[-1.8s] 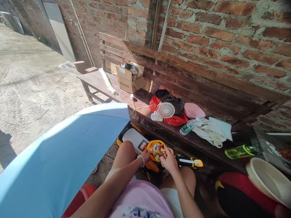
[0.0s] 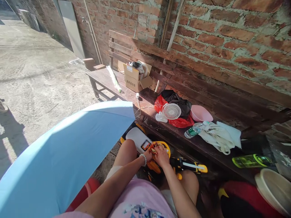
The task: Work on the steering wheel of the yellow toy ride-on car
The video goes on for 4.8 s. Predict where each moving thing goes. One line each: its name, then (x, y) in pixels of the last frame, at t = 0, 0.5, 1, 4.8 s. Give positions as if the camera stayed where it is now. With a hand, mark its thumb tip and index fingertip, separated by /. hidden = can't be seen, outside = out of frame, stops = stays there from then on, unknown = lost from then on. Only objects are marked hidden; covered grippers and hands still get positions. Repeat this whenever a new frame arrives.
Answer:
yellow and red patterned cloth: (155, 149) (160, 157) (155, 143) (162, 151)
left hand: (155, 153)/(155, 152) (156, 153)/(155, 152) (155, 153)/(154, 152) (149, 150)/(154, 154)
right hand: (157, 155)/(154, 149) (163, 163)/(159, 155) (157, 146)/(155, 142) (164, 157)/(162, 149)

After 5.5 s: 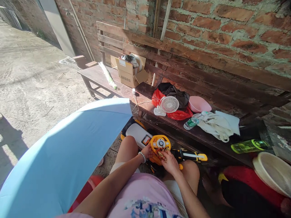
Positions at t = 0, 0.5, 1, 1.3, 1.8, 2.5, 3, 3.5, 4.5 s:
yellow and red patterned cloth: (161, 154) (163, 147) (163, 153) (163, 145) (160, 154) (165, 143) (160, 151) (163, 147) (158, 154)
left hand: (150, 144)/(154, 147) (151, 143)/(155, 147) (150, 144)/(155, 148) (152, 143)/(155, 147) (154, 148)/(155, 148) (156, 148)/(155, 147) (154, 149)/(155, 148) (154, 147)/(155, 147) (153, 146)/(155, 148)
right hand: (164, 160)/(159, 152) (164, 154)/(161, 146) (165, 158)/(161, 150) (164, 151)/(162, 142) (163, 158)/(159, 150) (167, 146)/(167, 142) (161, 155)/(160, 149) (163, 155)/(163, 148) (161, 160)/(156, 152)

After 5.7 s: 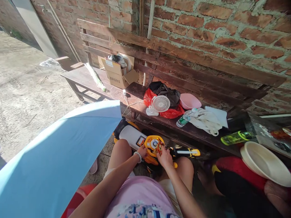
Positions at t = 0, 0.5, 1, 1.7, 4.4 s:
yellow and red patterned cloth: (159, 149) (148, 152) (164, 148) (154, 136) (158, 155)
right hand: (159, 153)/(161, 146) (150, 161)/(146, 154) (167, 153)/(164, 147) (155, 141)/(154, 135) (158, 163)/(157, 153)

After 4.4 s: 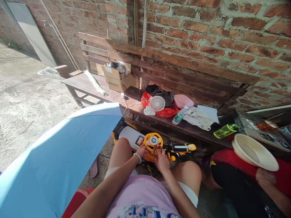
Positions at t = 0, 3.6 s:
yellow and red patterned cloth: (157, 151) (195, 162)
left hand: (147, 145)/(148, 144) (172, 148)/(167, 141)
right hand: (157, 158)/(156, 149) (196, 157)/(194, 156)

